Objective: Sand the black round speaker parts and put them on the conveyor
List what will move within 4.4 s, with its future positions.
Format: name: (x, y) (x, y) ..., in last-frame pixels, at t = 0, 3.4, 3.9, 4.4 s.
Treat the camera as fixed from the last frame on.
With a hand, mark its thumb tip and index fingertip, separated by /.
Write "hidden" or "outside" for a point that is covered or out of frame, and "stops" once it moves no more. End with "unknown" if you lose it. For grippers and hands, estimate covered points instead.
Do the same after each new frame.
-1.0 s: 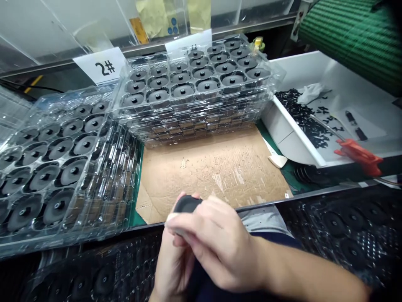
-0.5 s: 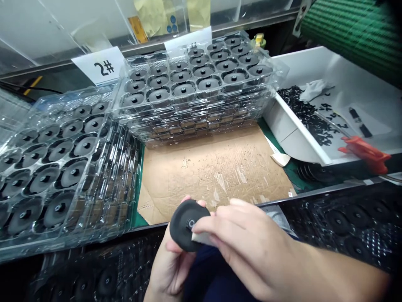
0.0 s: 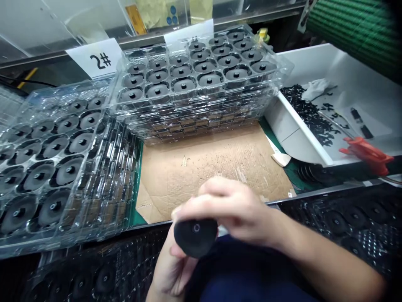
off-white sanding pad: hidden (202, 233) (222, 187) (172, 254)
right hand: (208, 213)/(185, 216) (223, 247)/(194, 243) (226, 198)/(215, 187) (200, 246)/(175, 244)

